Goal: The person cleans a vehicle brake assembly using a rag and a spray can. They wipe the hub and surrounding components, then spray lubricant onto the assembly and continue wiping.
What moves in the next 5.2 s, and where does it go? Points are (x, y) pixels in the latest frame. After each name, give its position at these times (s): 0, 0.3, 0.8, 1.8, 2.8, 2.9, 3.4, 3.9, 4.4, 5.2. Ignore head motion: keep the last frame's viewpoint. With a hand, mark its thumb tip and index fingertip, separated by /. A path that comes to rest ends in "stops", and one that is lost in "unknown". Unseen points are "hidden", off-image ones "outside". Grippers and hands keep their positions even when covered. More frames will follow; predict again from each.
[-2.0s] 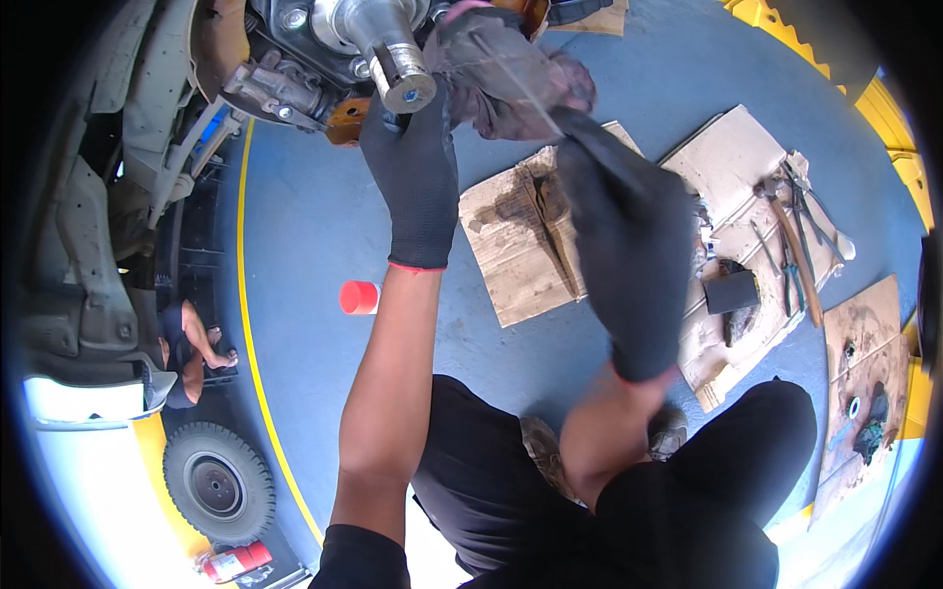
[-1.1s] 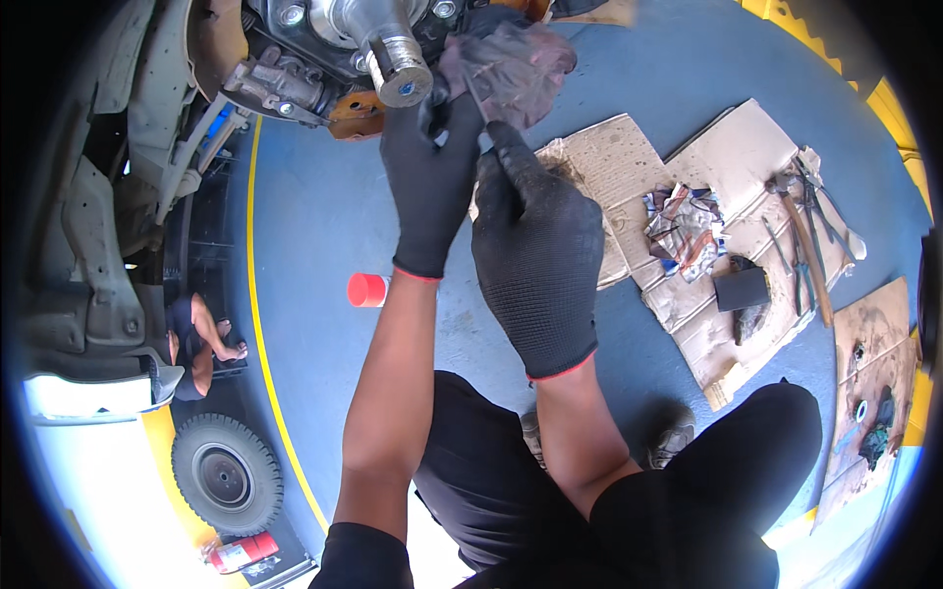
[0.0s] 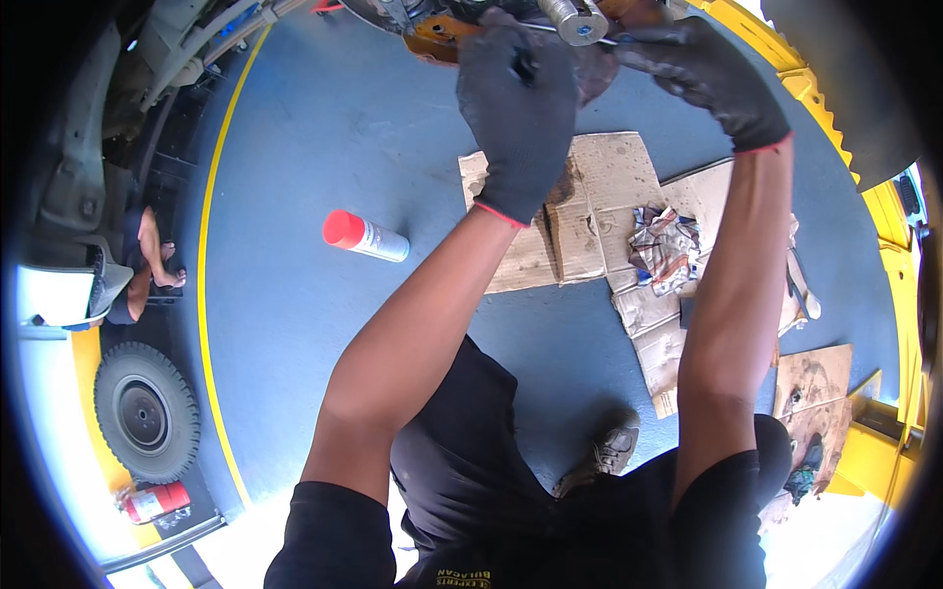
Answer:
dirty gray-purple rag: (589, 71) (506, 16) (463, 36) hidden hidden hidden (691, 260) stops
screwdriver with blue and black handle: (607, 43) (604, 72) (656, 97) (562, 323) (562, 323) (562, 323) (574, 331) (709, 158) hidden hidden
left hand: (544, 55)/(532, 56) (571, 56)/(557, 47) (497, 61)/(492, 57) (345, 55)/(404, 17) (302, 52)/(334, 11) (301, 47)/(334, 2) (406, 25)/(421, 2) (393, 30)/(407, 18) (356, 54)/(369, 33) (352, 58)/(373, 37)
right hand: (627, 55)/(615, 44) (610, 82)/(603, 77) (665, 122)/(657, 106) unknown

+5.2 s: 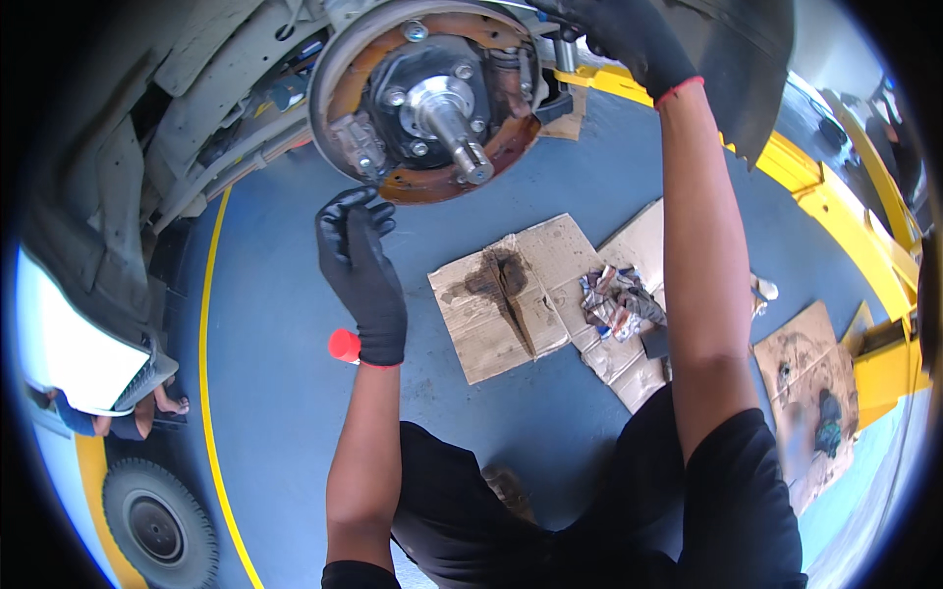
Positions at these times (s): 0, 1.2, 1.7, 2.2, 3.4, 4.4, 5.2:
dirty gray-purple rag: (634, 299) (634, 299) (634, 299) (633, 301) (600, 81) (551, 21) (563, 67)
screwdriver with blue and black handle: (533, 9) hidden hidden hidden hidden outside hidden
left hand: (351, 211)/(361, 195) (517, 240)/(526, 241) (543, 264)/(546, 262) (623, 291)/(607, 277) (545, 56)/(558, 41) (545, 73)/(571, 57) (535, 113)/(563, 95)
right hand: outside/(561, 14) (590, 71)/(591, 62) (591, 38)/(587, 31) (655, 70)/(645, 66) (644, 83)/(629, 88) (564, 75)/(567, 80) (557, 110)/(551, 127)

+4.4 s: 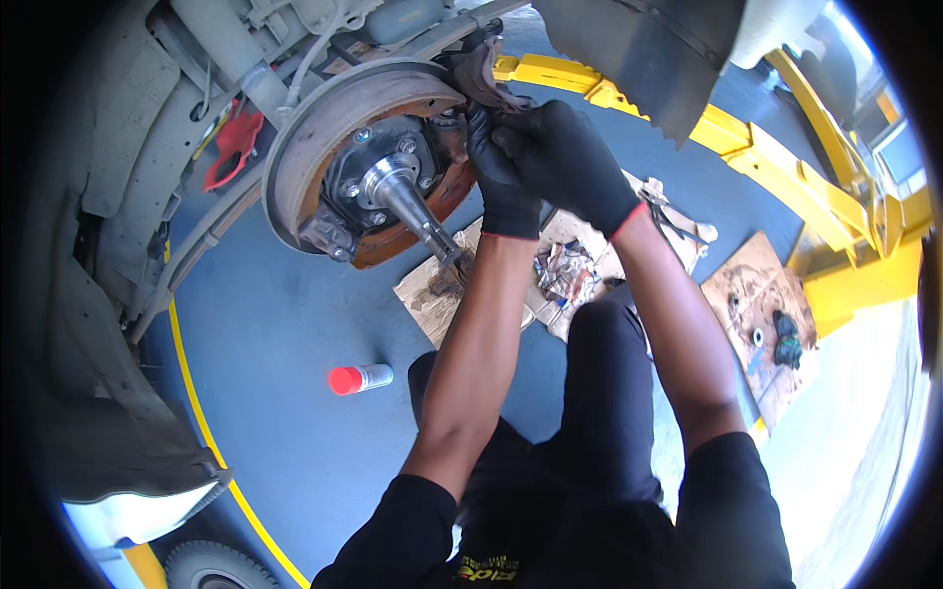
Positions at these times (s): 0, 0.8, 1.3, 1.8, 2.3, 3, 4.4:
dirty gray-purple rag: (480, 71) (491, 119) (495, 116) (462, 116) (508, 163) (491, 158) (525, 155)
screwdriver with blue and black handle: (494, 118) (504, 149) (504, 140) (522, 168) (537, 192) (527, 145) (558, 159)
left hand: (474, 110)/(499, 92) (469, 146)/(492, 121) (473, 146)/(501, 129) (471, 143)/(501, 120) (499, 189)/(509, 164) (498, 178)/(493, 163) (519, 164)/(502, 149)
right hand: (503, 138)/(503, 134) (497, 162)/(491, 174) (503, 157)/(496, 171) (506, 159)/(501, 187) (556, 215)/(549, 204) (562, 184)/(540, 151) (585, 195)/(567, 164)

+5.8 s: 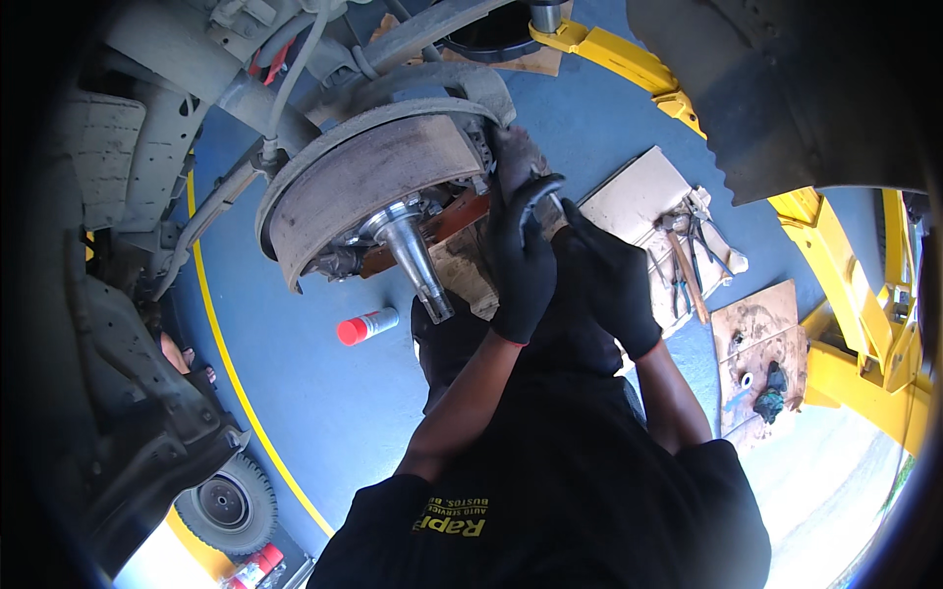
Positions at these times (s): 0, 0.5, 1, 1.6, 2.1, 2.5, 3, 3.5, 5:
dirty gray-purple rag: (519, 162) (513, 127) (521, 161) (513, 147) (501, 131) (506, 160) (528, 165) (547, 138) (528, 147)
screwdriver with blue and black handle: (557, 200) hidden hidden hidden (528, 189) (557, 219) (542, 205) (486, 164) (537, 188)
left hand: (534, 219)/(548, 175) (543, 214)/(549, 163) (542, 205)/(524, 197) (515, 189)/(538, 173) (511, 185)/(531, 166) (522, 208)/(524, 205) (482, 206)/(500, 187) (502, 197)/(524, 171) (529, 192)/(520, 171)
right hand: (573, 247)/(568, 211) (556, 249)/(549, 207) (534, 252)/(528, 233) (540, 248)/(530, 203) (531, 243)/(523, 192) (575, 267)/(569, 224) (558, 237)/(553, 198) (516, 237)/(511, 194) (550, 225)/(540, 178)

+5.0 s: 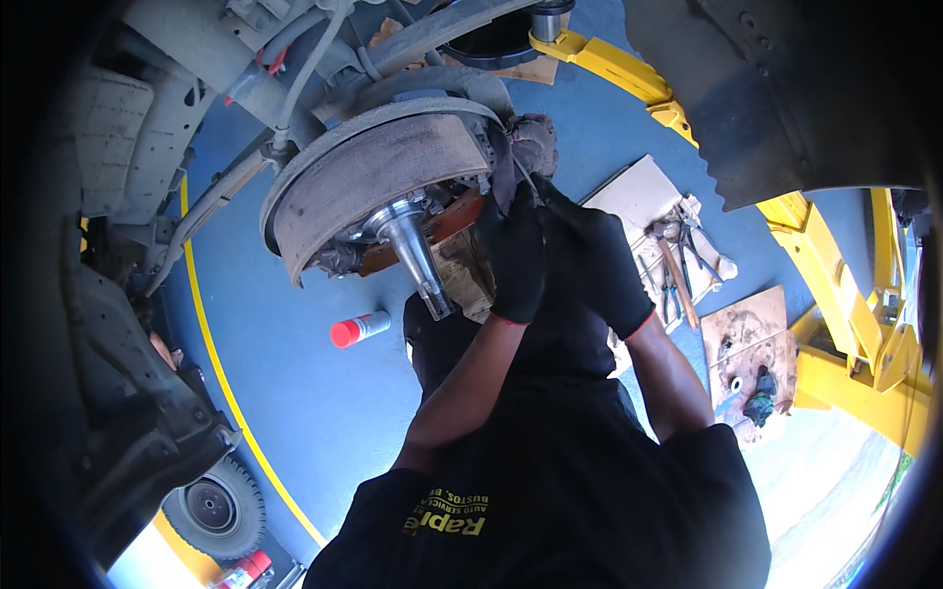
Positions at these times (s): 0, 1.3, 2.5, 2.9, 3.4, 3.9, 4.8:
dirty gray-purple rag: (523, 153) (531, 158) (523, 153) (530, 158) (545, 164) (539, 164) (508, 193)
screwdriver with blue and black handle: (533, 191) (516, 177) (532, 183) (522, 182) (510, 173) (554, 208) hidden
left hand: (524, 196)/(515, 176) (509, 201)/(520, 175) (529, 194)/(512, 162) (526, 219)/(518, 183) (512, 211)/(520, 187) (541, 214)/(537, 199) (498, 191)/(513, 147)
right hand: (546, 227)/(536, 182) (531, 231)/(526, 192) (558, 239)/(546, 187) (543, 235)/(535, 191) (536, 236)/(526, 197) (564, 248)/(556, 204) (518, 189)/(508, 150)

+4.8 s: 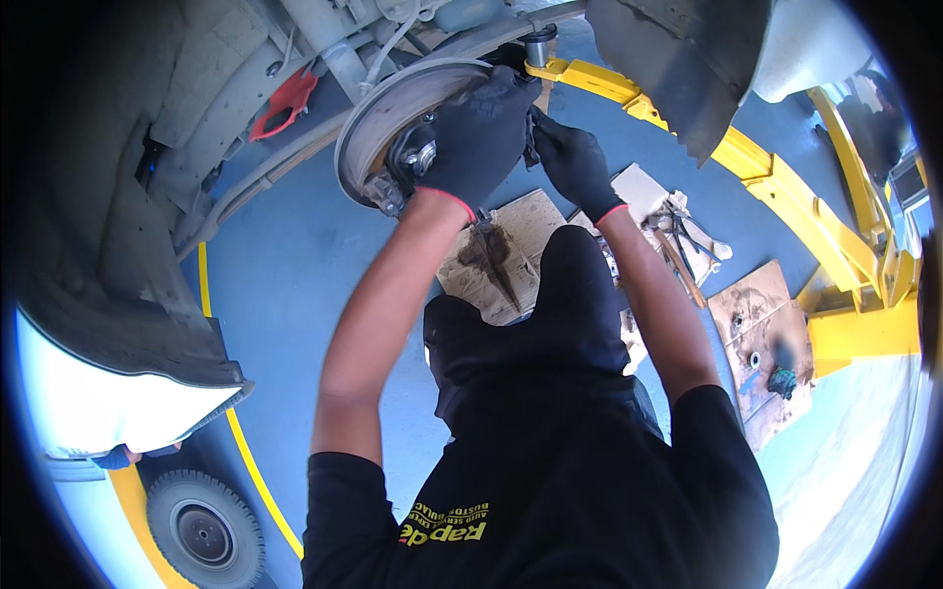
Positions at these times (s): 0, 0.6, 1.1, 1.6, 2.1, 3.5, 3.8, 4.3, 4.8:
dirty gray-purple rag: (529, 140) (539, 147) (514, 143) (555, 116) (502, 102) (503, 108) (458, 79) (495, 107) (528, 111)
screwdriver with blue and black handle: hidden hidden (521, 120) (595, 100) (544, 52) (512, 75) (518, 79) (527, 84) hidden
left hand: (526, 111)/(533, 84) (458, 54)/(451, 46) (440, 55)/(446, 44) (433, 38)/(448, 29) (455, 76)/(465, 55) (462, 98)/(474, 59) (408, 59)/(420, 28) (455, 102)/(466, 80) (509, 99)/(513, 85)
right hand: (536, 135)/(526, 109) (533, 178)/(537, 178) (507, 134)/(510, 138) (553, 102)/(545, 105) (539, 79)/(530, 62) (542, 96)/(506, 65) (502, 83)/(477, 63) (558, 106)/(532, 79) (535, 113)/(524, 89)

